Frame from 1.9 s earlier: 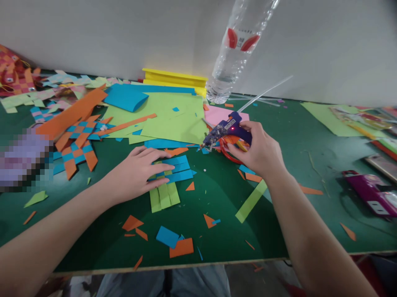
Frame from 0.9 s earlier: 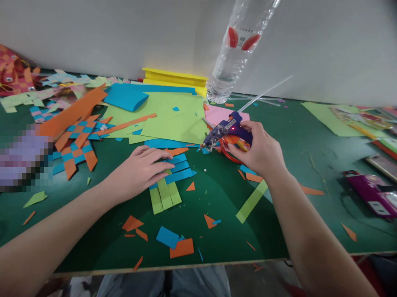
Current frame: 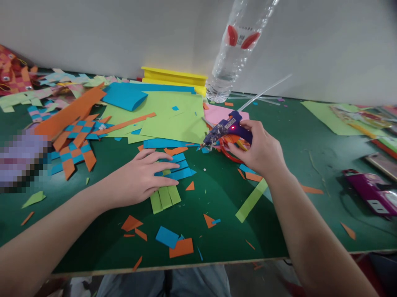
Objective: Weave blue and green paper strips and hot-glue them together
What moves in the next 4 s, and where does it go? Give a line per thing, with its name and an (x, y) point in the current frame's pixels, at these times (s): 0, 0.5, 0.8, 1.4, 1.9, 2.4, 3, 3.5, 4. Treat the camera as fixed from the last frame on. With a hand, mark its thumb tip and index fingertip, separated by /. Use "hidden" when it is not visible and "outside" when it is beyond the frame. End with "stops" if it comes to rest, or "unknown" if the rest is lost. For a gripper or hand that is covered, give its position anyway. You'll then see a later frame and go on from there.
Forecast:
left hand: (160, 178)/(177, 186) (160, 183)/(177, 188) (162, 181)/(177, 187) (165, 181)/(176, 183) (170, 178)/(177, 178) (175, 175)/(184, 173) (171, 172)/(190, 173) (169, 170)/(191, 169) (172, 174)/(191, 172)

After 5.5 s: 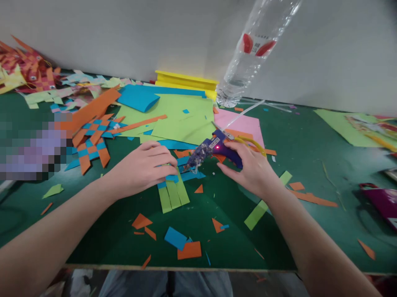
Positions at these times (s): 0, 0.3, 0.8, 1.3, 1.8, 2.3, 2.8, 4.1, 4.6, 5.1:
dark blue hot glue gun: (213, 148) (210, 151) (210, 151) (210, 151) (210, 151) (211, 151) (212, 151) (223, 145) (242, 137) (239, 137)
left hand: (172, 169)/(174, 175) (172, 168)/(174, 174) (172, 169)/(175, 175) (172, 168)/(174, 175) (171, 169)/(175, 176) (171, 169)/(175, 175) (170, 168)/(175, 176) (173, 171)/(176, 175) (174, 169)/(188, 166) (172, 170)/(177, 173)
right hand: (220, 163)/(223, 145) (219, 164)/(220, 148) (219, 164)/(220, 148) (219, 164)/(220, 148) (221, 163)/(219, 149) (222, 163)/(220, 148) (223, 163)/(221, 147) (232, 156)/(232, 143) (244, 149)/(251, 134) (244, 151)/(249, 134)

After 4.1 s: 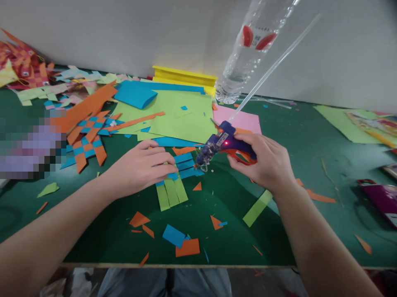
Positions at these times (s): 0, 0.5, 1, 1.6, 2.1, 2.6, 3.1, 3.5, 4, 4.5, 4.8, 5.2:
dark blue hot glue gun: (222, 142) (241, 133) (238, 133) (242, 130) stops
left hand: (171, 168)/(174, 172) (172, 167)/(186, 163) (170, 167)/(176, 171) (172, 174)/(173, 181) (170, 175)/(171, 183) (172, 175)/(175, 183) (180, 182)/(175, 182) (184, 185)/(176, 182) (183, 185)/(185, 176) (184, 185)/(187, 176) (184, 182)/(182, 174) (182, 179)/(174, 178)
right hand: (230, 153)/(231, 140) (243, 146)/(250, 130) (243, 147)/(249, 131) (244, 146)/(252, 127) stops

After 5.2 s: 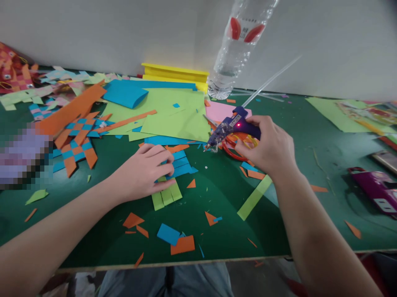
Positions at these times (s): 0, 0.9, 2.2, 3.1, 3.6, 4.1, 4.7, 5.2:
left hand: (175, 178)/(167, 176) (169, 175)/(181, 172) (160, 169)/(171, 175) (163, 167)/(173, 171) (167, 169)/(172, 174) (164, 167)/(176, 169) (162, 166)/(171, 174) (165, 167)/(169, 173)

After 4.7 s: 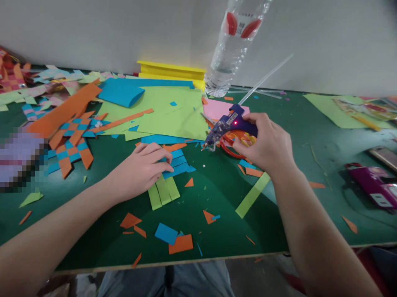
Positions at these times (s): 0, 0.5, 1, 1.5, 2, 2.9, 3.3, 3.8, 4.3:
dark blue hot glue gun: (231, 123) (231, 123) (230, 123) (230, 123) (230, 123) (228, 126) (228, 126) (228, 126) (209, 131)
left hand: (159, 166)/(169, 173) (162, 166)/(167, 172) (166, 171)/(167, 179) (164, 171)/(174, 174) (165, 171)/(179, 174) (163, 158)/(172, 153) (166, 162)/(175, 155) (167, 162)/(176, 153) (163, 161)/(166, 161)
right hand: (235, 140)/(240, 121) (234, 140)/(240, 121) (234, 141)/(240, 121) (234, 140)/(240, 121) (234, 141)/(240, 121) (232, 139)/(239, 121) (232, 139)/(238, 122) (232, 139)/(238, 122) (213, 146)/(218, 128)

